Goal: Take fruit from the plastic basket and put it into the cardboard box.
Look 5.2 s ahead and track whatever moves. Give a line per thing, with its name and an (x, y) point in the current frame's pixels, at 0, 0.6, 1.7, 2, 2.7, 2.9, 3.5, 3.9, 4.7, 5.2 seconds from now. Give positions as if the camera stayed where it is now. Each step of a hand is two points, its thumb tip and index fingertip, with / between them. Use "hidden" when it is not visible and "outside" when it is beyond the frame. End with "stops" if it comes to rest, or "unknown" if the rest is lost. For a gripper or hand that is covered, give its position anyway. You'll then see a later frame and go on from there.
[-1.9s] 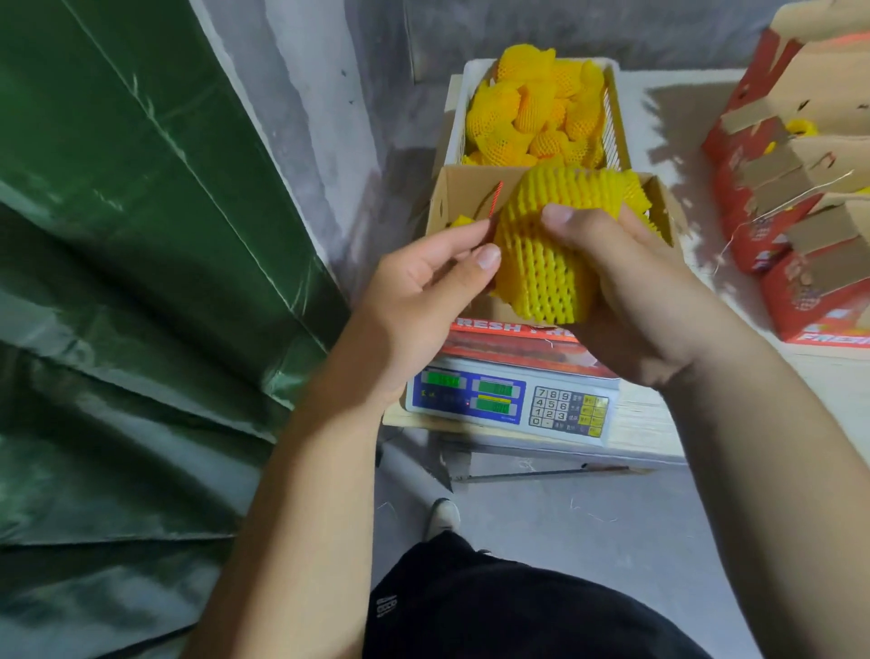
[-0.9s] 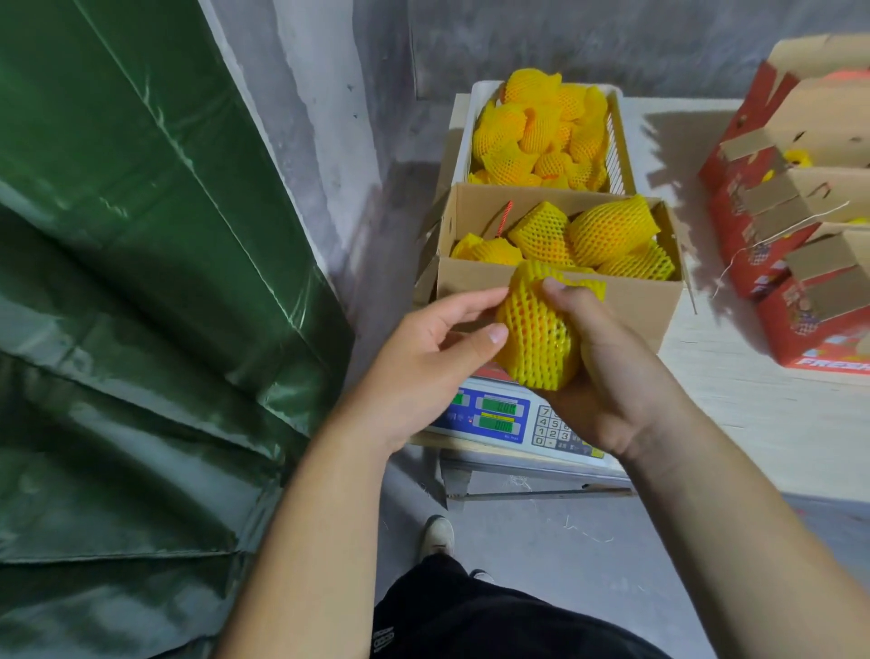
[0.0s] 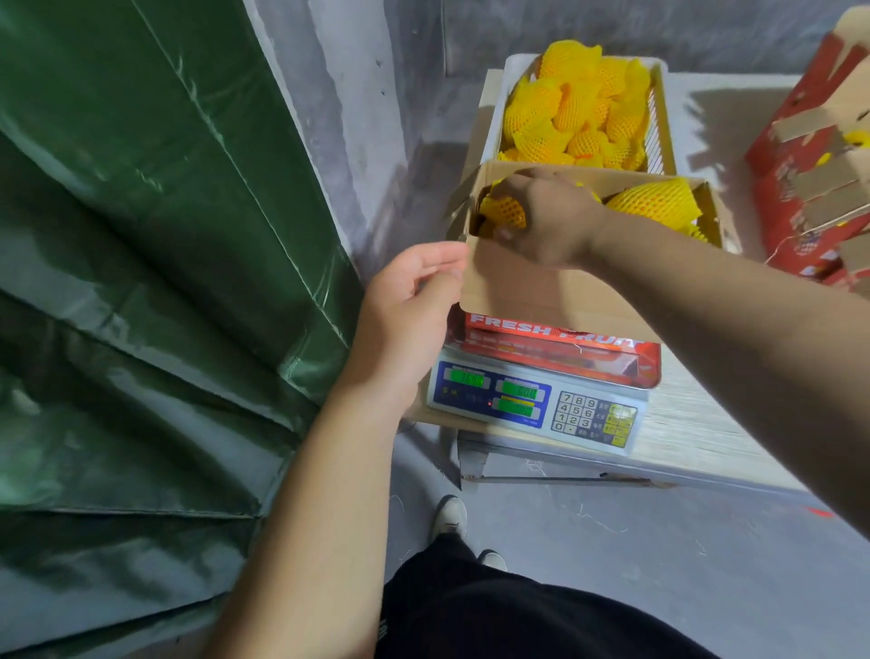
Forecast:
fruit in yellow foam net: (508, 205) (506, 211) (526, 200) stops
fruit in yellow foam net: hidden hidden hidden (537, 93) (517, 153) (516, 148) (530, 80) (494, 144) (522, 167) (518, 210)
fruit in yellow foam net: hidden hidden hidden (625, 158) (622, 203) (620, 198) (664, 79) (581, 209) hidden hidden
left hand: (448, 271)/(465, 242) (466, 255)/(477, 232) (521, 128)/(540, 109) (548, 116)/(565, 102) (529, 156)/(555, 133) (529, 171)/(533, 130) (554, 44)/(517, 50) (513, 103)/(495, 112) (528, 163)/(510, 143) (514, 215)/(492, 180)
right hand: (494, 233)/(497, 195) (488, 239)/(479, 211) (544, 155)/(536, 139) (620, 142)/(616, 127) (624, 209)/(606, 198) (615, 213)/(605, 187) (627, 84)/(659, 67) (580, 199)/(604, 171) (526, 199)/(536, 141) (549, 187)/(561, 179)

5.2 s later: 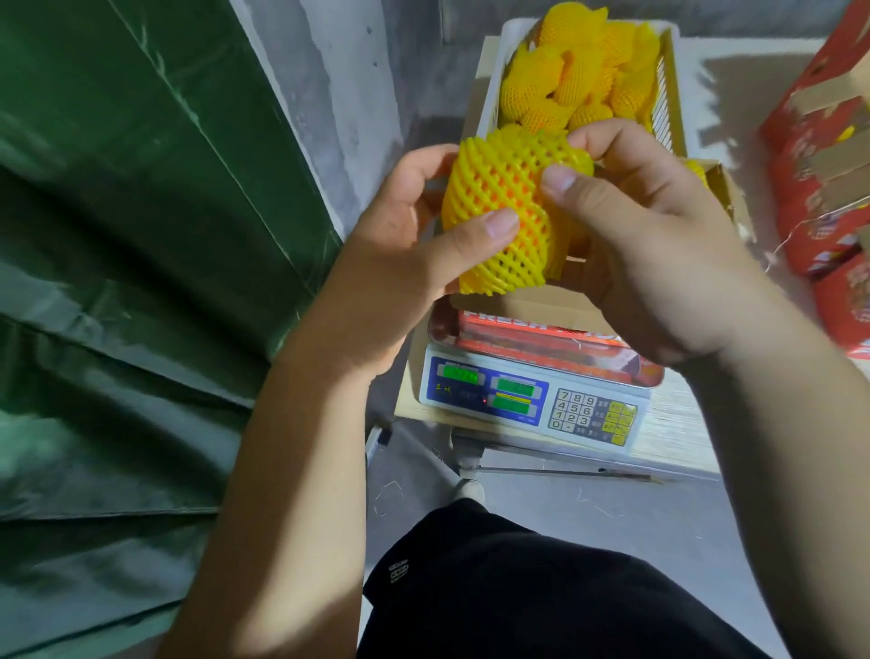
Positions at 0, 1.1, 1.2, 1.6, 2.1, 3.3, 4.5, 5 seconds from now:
fruit in yellow foam net: (508, 211) (452, 206) (455, 190) (502, 167) (507, 163) (490, 170) (455, 247) (463, 251)
fruit in yellow foam net: hidden (591, 174) (656, 142) (830, 57) (616, 129) hidden hidden hidden
left hand: (504, 219)/(481, 173) (435, 147)/(434, 150) (436, 126)/(434, 131) (495, 74)/(495, 100) (532, 57)/(511, 94) (455, 150)/(463, 150) (436, 311)/(434, 249) (450, 323)/(443, 253)
right hand: (544, 185)/(557, 176) (560, 196)/(596, 154) (612, 153)/(658, 118) (837, 1)/(796, 39) (609, 141)/(656, 93) (463, 160)/(459, 145) (471, 284)/(433, 259) (488, 295)/(448, 265)

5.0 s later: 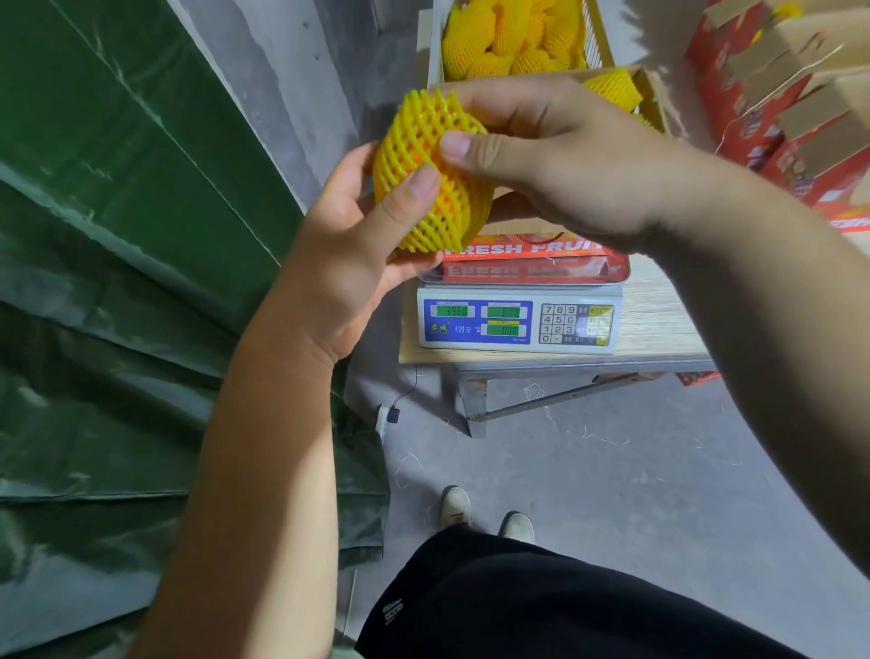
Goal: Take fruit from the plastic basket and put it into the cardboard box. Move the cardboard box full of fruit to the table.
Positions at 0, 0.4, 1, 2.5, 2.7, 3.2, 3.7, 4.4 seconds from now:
fruit in yellow foam net: (432, 173) (427, 175) (449, 201) (524, 107) (524, 107) (524, 107) hidden hidden
red cardboard fruit box: (551, 174) (551, 174) (551, 174) (532, 179) (555, 190) outside outside outside
left hand: (430, 169)/(415, 146) (427, 189)/(402, 153) (464, 161)/(456, 132) (447, 128)/(466, 93) (466, 125)/(480, 98) (800, 121)/(866, 56) outside outside
right hand: (455, 148)/(420, 141) (449, 140)/(419, 144) (465, 130)/(456, 134) (661, 153)/(646, 156) (716, 157)/(703, 167) outside outside outside

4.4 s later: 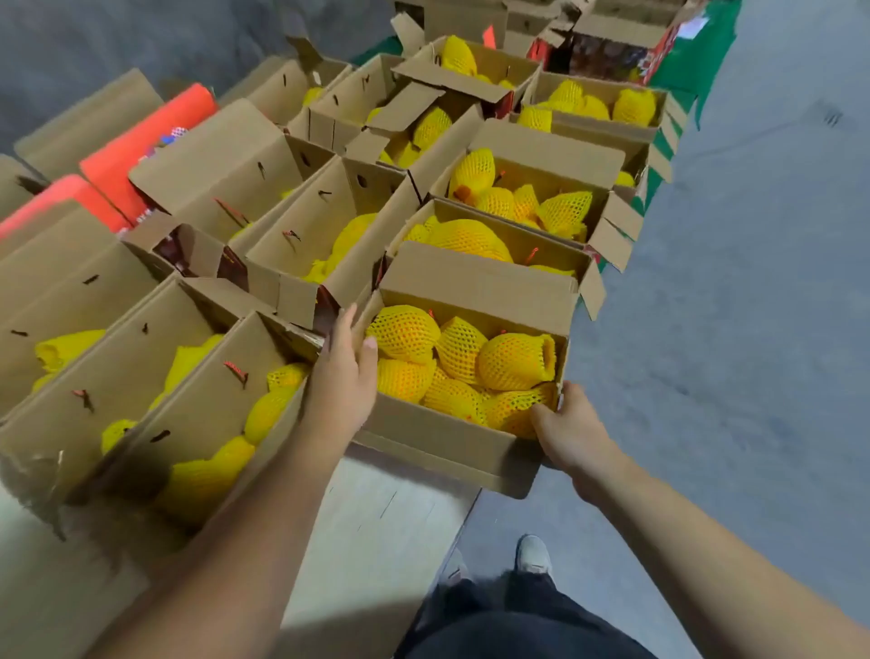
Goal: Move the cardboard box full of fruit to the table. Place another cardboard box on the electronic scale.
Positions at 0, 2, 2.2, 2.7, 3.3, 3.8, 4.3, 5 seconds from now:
red cardboard fruit box: (459, 374) (605, 68) (613, 65) (502, 165) (502, 165) (502, 165) (502, 165) hidden
red cardboard fruit box: (211, 442) (211, 442) (211, 442) (211, 442) (211, 442) (263, 449) (352, 568) outside
left hand: (370, 337)/(354, 305) (533, 85)/(524, 107) (585, 60)/(509, 81) (488, 182)/(479, 180) (215, 433)/(192, 419) (170, 537)/(158, 518) outside unknown
right hand: (535, 406)/(543, 387) (643, 28)/(637, 52) (639, 31)/(636, 50) (537, 131)/(514, 114) (327, 358)/(300, 311) (348, 380)/(308, 355) (400, 482)/(408, 481) outside

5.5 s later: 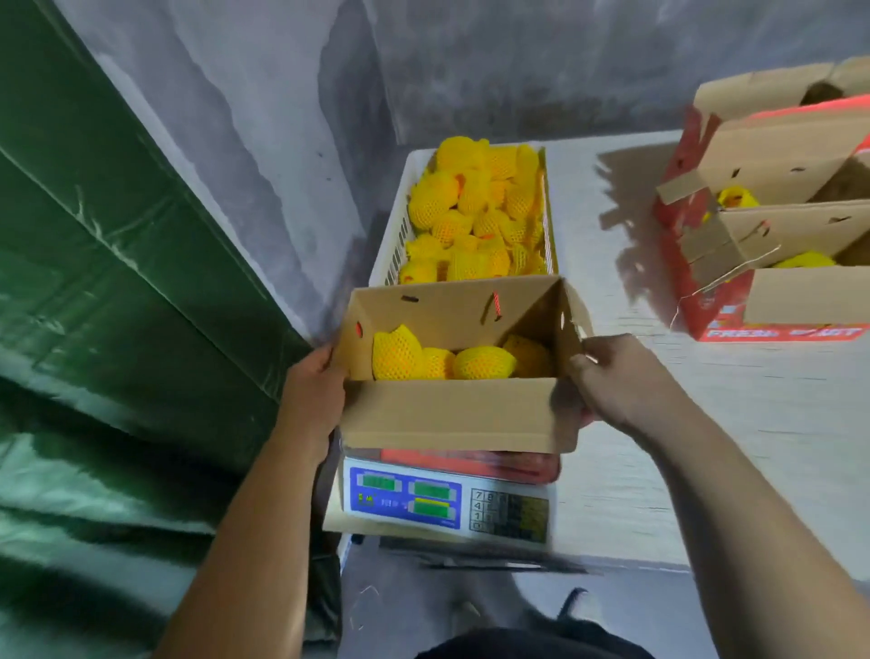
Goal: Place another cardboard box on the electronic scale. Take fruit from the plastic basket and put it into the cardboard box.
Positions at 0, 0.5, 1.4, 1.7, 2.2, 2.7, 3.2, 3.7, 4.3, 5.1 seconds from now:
red cardboard fruit box: (459, 367) (445, 354) (463, 357) stops
fruit in yellow foam net: hidden hidden hidden hidden hidden (470, 293) (468, 259) (419, 236) (417, 365) (417, 365)
fruit in yellow foam net: hidden hidden hidden hidden hidden (524, 306) (516, 289) (535, 269) (492, 251) (505, 335)
left hand: (346, 343)/(364, 351) (374, 389)/(348, 362) (305, 423)/(316, 410) (300, 413)/(314, 398) (408, 246)/(424, 240) (486, 294)/(475, 260) (490, 260)/(464, 223) (432, 219)/(406, 208) (410, 312)/(393, 253) (350, 338)/(365, 326)
right hand: (577, 361)/(574, 386) (544, 359)/(565, 353) (404, 441)/(407, 397) (390, 433)/(394, 390) (467, 260)/(470, 227) (518, 299)/(505, 271) (501, 300)/(499, 249) (511, 267)/(535, 239) (443, 231)/(446, 232) (422, 329)/(444, 286)

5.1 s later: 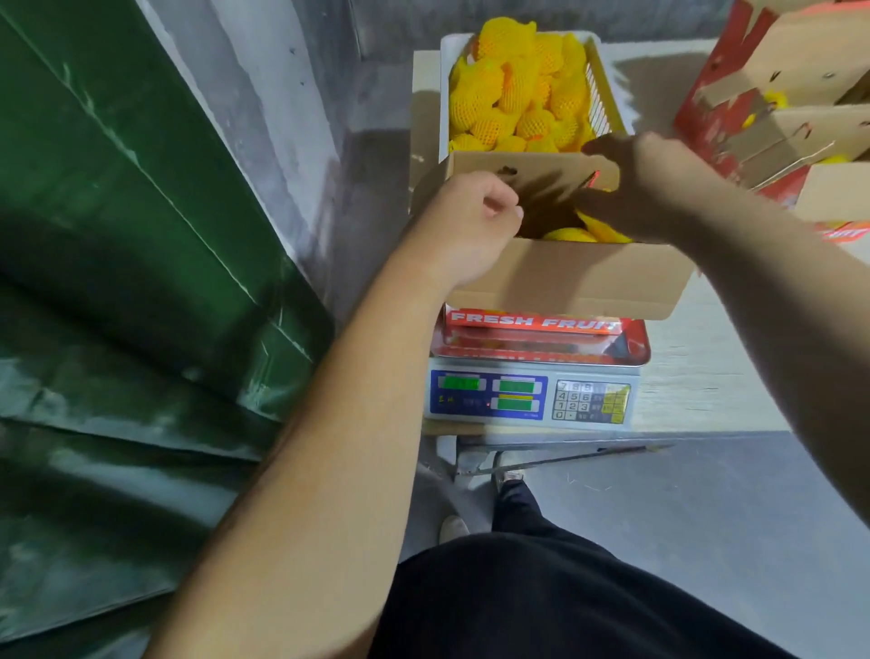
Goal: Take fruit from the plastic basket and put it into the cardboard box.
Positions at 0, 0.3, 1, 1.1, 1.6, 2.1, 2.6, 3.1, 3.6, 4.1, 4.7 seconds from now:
fruit in yellow foam net: hidden hidden (547, 147) (547, 147) (539, 158) (537, 155) (532, 38) (490, 147) (527, 205) stops
fruit in yellow foam net: hidden hidden (589, 149) (589, 149) (580, 150) (580, 153) (582, 84) (637, 165) (563, 235) (495, 255) (462, 272)
left hand: (516, 202)/(518, 194) (513, 190)/(518, 183) (527, 104)/(527, 120) (539, 127)/(531, 135) (561, 163)/(531, 145) (559, 166)/(536, 138) (577, 1)/(533, 5) (527, 87)/(458, 115) (564, 249)/(533, 212) (485, 252)/(467, 221) (448, 246)/(441, 251)
right hand: (572, 200)/(583, 157) (520, 206)/(521, 161) (616, 124)/(611, 99) (596, 147)/(591, 123) (582, 178)/(572, 163) (573, 184)/(569, 153) (564, 75)/(565, 64) (665, 109)/(640, 116) (603, 211)/(579, 190) (534, 216)/(546, 210) (498, 264)/(485, 268)

